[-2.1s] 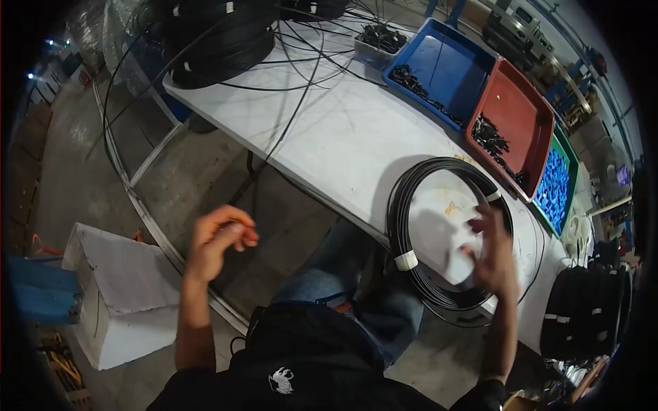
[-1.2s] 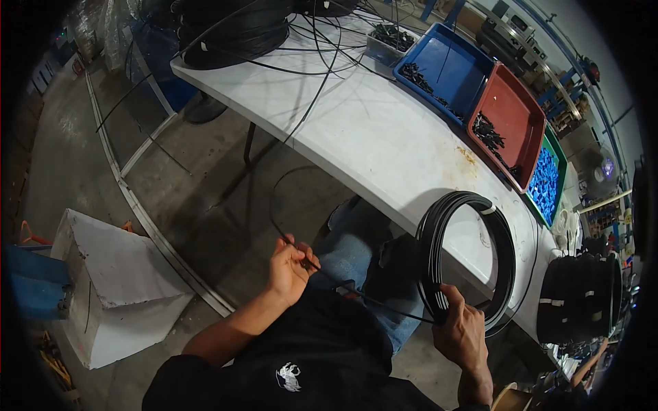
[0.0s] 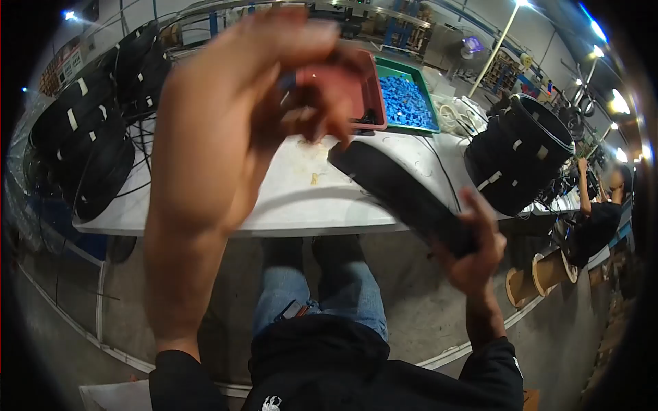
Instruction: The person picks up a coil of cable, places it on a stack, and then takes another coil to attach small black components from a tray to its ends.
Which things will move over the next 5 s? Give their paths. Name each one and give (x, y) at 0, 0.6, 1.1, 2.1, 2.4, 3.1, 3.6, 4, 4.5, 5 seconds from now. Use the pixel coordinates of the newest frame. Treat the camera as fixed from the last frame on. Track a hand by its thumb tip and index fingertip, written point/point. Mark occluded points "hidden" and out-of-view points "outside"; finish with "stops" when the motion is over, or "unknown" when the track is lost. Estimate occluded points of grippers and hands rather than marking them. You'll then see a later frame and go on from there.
black cable coil with white tape: (405, 197) (427, 199) (437, 228) (421, 247) (399, 254) (369, 276) stops
left hand: (308, 21)/(334, 25) (318, 268)/(348, 279) (339, 249)/(371, 249) (391, 258)/(362, 225) (363, 277)/(338, 224) (323, 282)/(328, 229) (316, 282)/(329, 236) (318, 281)/(330, 236) (315, 275)/(331, 239) (314, 271)/(331, 233)
right hand: (441, 234)/(469, 187) (494, 231)/(510, 198) (506, 269)/(496, 265) (468, 274)/(470, 267) (451, 257)/(472, 242) (474, 221)/(483, 214) (484, 246)/(490, 244) (464, 238)/(462, 238) (437, 235)/(439, 225) (435, 238)/(439, 225)

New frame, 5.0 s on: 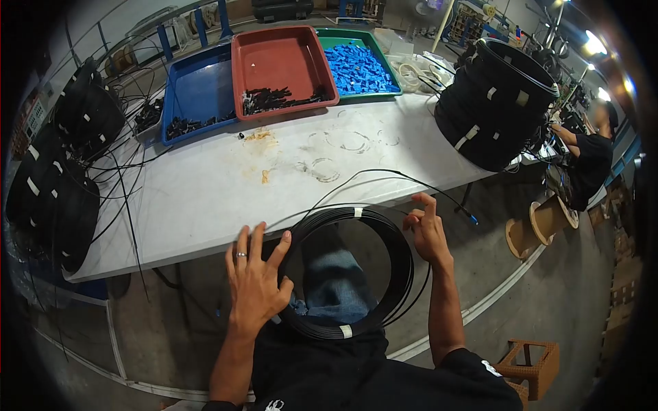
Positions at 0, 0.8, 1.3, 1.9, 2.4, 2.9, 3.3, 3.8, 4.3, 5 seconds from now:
black cable coil with white tape: (343, 272) (341, 275) (337, 269) (425, 87) (531, 31) (529, 65) (525, 58) (520, 61) stops
left hand: (279, 279)/(287, 237) (286, 279)/(272, 257) (279, 293)/(243, 261) (341, 72)/(317, 50) outside (499, 43)/(507, 31) (491, 35)/(502, 28) (489, 23)/(484, 33) outside/(428, 3) (209, 144)/(208, 132)
right hand: (412, 215)/(414, 200) (392, 282)/(435, 229) (394, 260)/(417, 216) (521, 105)/(512, 105) (564, 60)/(579, 71) (559, 80)/(580, 92) (552, 76)/(576, 82) (566, 101)/(572, 121) (515, 113)/(503, 119) (282, 94)/(284, 90)

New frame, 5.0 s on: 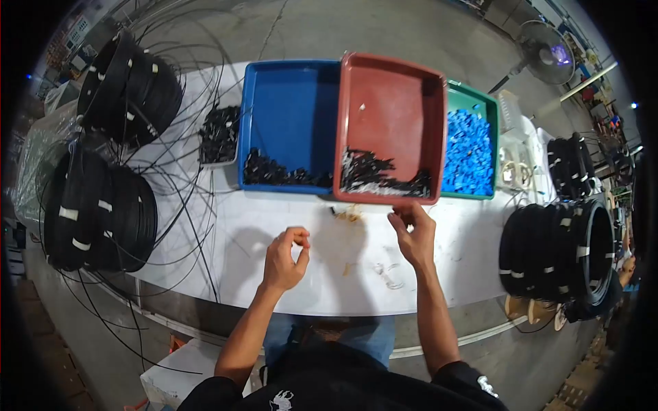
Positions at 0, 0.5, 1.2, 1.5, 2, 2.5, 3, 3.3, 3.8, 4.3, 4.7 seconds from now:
black cable coil with white tape: (64, 208) (64, 208) (64, 208) (64, 208) (59, 211) (60, 203) (21, 243) (76, 329) (326, 351) (330, 322) (326, 317)
left hand: (305, 250)/(305, 236) (290, 320)/(300, 314) (216, 388)/(215, 389) (84, 331)/(68, 323) (38, 242)/(43, 247) (43, 234)/(41, 232) unknown
right hand: (392, 216)/(396, 211) (323, 221)/(323, 217) (263, 192)/(249, 180) (119, 253)/(100, 246) (52, 213)/(68, 161) (55, 185)/(67, 144) unknown

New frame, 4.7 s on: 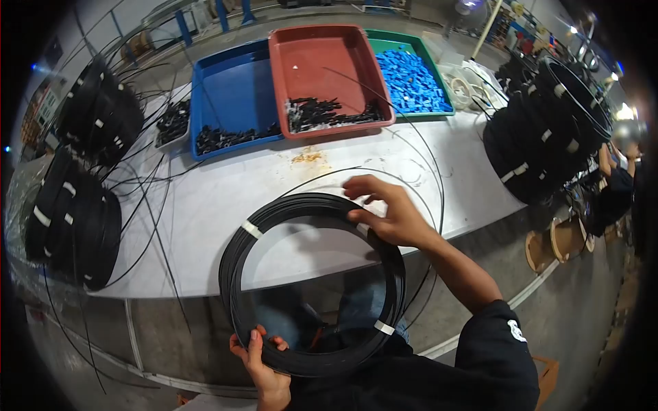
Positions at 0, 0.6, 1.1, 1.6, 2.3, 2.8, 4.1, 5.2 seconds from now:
black cable coil with white tape: (313, 285) (324, 277) (357, 244) stops
left hand: (252, 332)/(236, 329) (274, 338)/(282, 338) (344, 325)/(345, 308) (243, 320)/(235, 312) (241, 132)/(244, 126) (209, 128)/(216, 119) (232, 111)/(231, 99) (170, 227)/(172, 214)
right hand: (354, 218)/(349, 181) (403, 115)/(411, 109) (345, 123)/(334, 114) (360, 132)/(352, 131) (355, 202)/(335, 193) (308, 185)/(286, 188) (338, 113)/(319, 100) (343, 99)/(332, 94)

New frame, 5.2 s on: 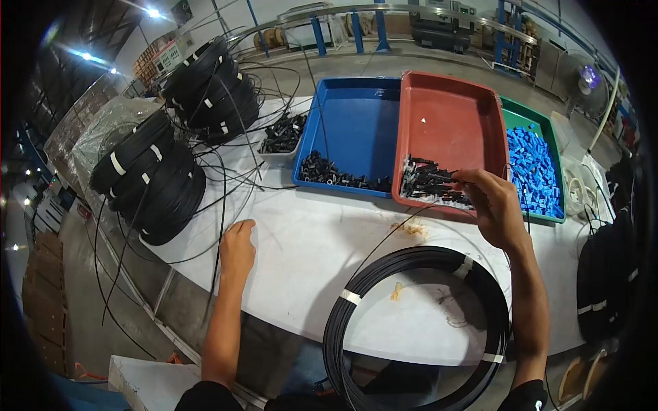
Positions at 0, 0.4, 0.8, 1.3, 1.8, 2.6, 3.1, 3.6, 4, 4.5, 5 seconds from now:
small black connector cap: hidden hidden hidden hidden hidden hidden hidden (371, 156) (449, 170) stops
left hand: (244, 235)/(251, 224) (319, 190)/(323, 184) (317, 156)/(330, 151) (319, 152)/(328, 148) (313, 160)/(319, 152) (311, 160)/(317, 155) (320, 161)/(327, 159) (365, 154)/(367, 136) (446, 174)/(440, 136) (440, 175)/(431, 137) (441, 178)/(430, 140)
right hand: (468, 186)/(458, 177) (480, 180)/(471, 170) (484, 195)/(467, 177) (470, 199)/(458, 183) (477, 195)/(463, 181) (489, 189)/(475, 174) (489, 191)/(475, 175) (475, 196)/(467, 183) (486, 192)/(483, 179) (486, 193)/(474, 179) (487, 192)/(476, 179)

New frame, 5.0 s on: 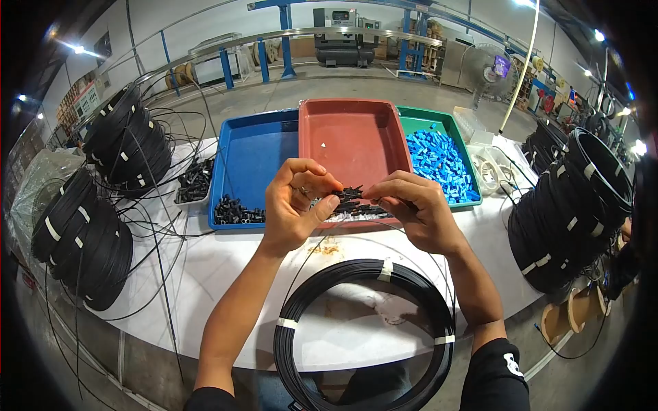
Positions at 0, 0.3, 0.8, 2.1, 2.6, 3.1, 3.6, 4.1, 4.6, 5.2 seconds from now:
slim black connector boot: hidden hidden hidden (349, 182) (353, 158) (352, 167) (353, 174) (355, 186) (361, 189) (368, 199)
left hand: (336, 201)/(320, 169) (338, 203)/(323, 174) (332, 195)/(337, 168) (347, 185)/(349, 167) (344, 165)/(349, 152) (358, 182)/(355, 158) (357, 189)/(353, 161) (361, 191)/(347, 163) (365, 196)/(360, 181) (358, 201)/(367, 195)
right hand: (384, 202)/(368, 195) (381, 204)/(367, 198) (375, 207)/(364, 196) (406, 181)/(401, 171) (392, 190)/(383, 178) (396, 189)/(386, 180) (391, 205)/(388, 197) (390, 202)/(388, 194) (391, 194)/(389, 184) (391, 204)/(387, 195)

